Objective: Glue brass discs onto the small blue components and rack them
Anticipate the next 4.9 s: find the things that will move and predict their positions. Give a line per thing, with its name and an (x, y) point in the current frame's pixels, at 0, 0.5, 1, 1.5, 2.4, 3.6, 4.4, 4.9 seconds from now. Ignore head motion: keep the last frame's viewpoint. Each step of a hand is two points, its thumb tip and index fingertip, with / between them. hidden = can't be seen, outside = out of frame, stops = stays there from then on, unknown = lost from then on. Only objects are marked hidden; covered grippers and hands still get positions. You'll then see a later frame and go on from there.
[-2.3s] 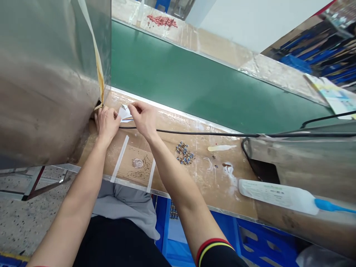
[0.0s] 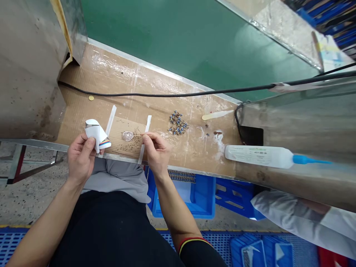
wooden toothpick: (142, 134) (138, 136) (137, 138) (133, 146) (135, 140) (136, 138) stops
right hand: (145, 136)/(141, 136) (142, 137)/(138, 139) (141, 141)/(137, 141) (136, 147)/(133, 144) (139, 146)/(136, 143) (139, 142)/(135, 139) stops

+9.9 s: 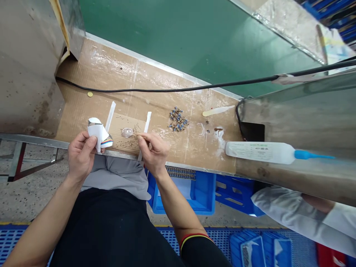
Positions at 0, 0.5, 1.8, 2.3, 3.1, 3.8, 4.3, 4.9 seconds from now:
folded white paper with colored stripes: (98, 133) (98, 134) (98, 135) (99, 138) (116, 149) (100, 154) (116, 172) (127, 153)
wooden toothpick: (136, 134) (136, 134) (132, 132) (150, 132) (123, 155) (151, 141) (150, 129) (151, 126)
left hand: (95, 137)/(94, 141) (96, 137)/(95, 141) (95, 137)/(95, 142) (98, 140)/(98, 143) (115, 152)/(119, 155) (94, 154)/(96, 155) (114, 174)/(116, 169) (130, 160)/(126, 157)
right hand: (141, 136)/(136, 137) (140, 137)/(135, 136) (135, 140)/(130, 135) (149, 132)/(144, 133) (129, 158)/(122, 156) (154, 141)/(150, 144) (150, 129)/(151, 134) (125, 166)/(129, 146)

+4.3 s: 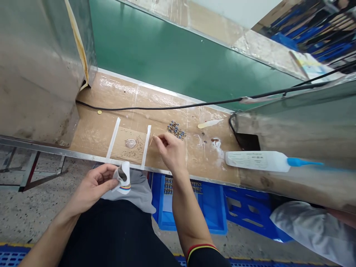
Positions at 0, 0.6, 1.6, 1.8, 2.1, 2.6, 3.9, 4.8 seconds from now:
folded white paper with colored stripes: (123, 177) (133, 160) (132, 146) (137, 147) (135, 138) (137, 138) (135, 144) (134, 145)
left hand: (121, 179)/(122, 175) (135, 166)/(131, 164) (131, 144)/(130, 141) (133, 145)/(131, 142) (133, 145)/(131, 141) (130, 146)/(131, 141) (129, 144)/(130, 141) (121, 140)/(132, 141)
right hand: (152, 139)/(153, 145) (131, 170)/(134, 154) (137, 144)/(128, 146) (143, 145)/(135, 148) (143, 138)/(137, 136) (142, 141)/(135, 142) (140, 148)/(135, 144) (139, 152)/(133, 148)

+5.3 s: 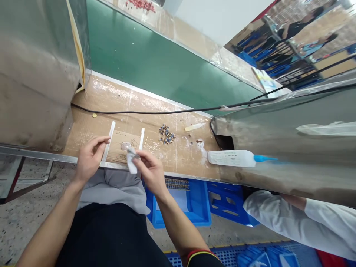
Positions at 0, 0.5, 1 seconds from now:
folded white paper with colored stripes: (131, 159) (121, 156) (95, 93)
left hand: (107, 144)/(113, 140) (119, 160)/(116, 151) (98, 98)/(93, 89)
right hand: (130, 160)/(127, 155) (126, 158)/(128, 153) (153, 144)/(151, 145)

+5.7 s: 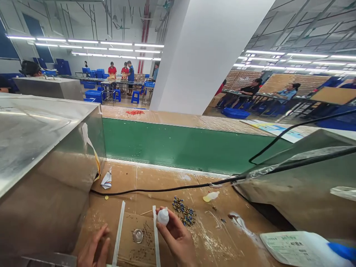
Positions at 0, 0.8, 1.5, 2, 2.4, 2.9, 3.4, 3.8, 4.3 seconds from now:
small white glue dropper bottle: (163, 217) (155, 225) (156, 225) (156, 226) (156, 227) (156, 226) (156, 227) (156, 226) (157, 235)
right hand: (159, 224)/(159, 210) (153, 230)/(152, 219) (155, 232)/(152, 219) (155, 232)/(153, 219) (154, 233)/(153, 220) (155, 232)/(153, 219) (155, 233)/(153, 220) (155, 233)/(153, 220) (162, 239)/(154, 226)

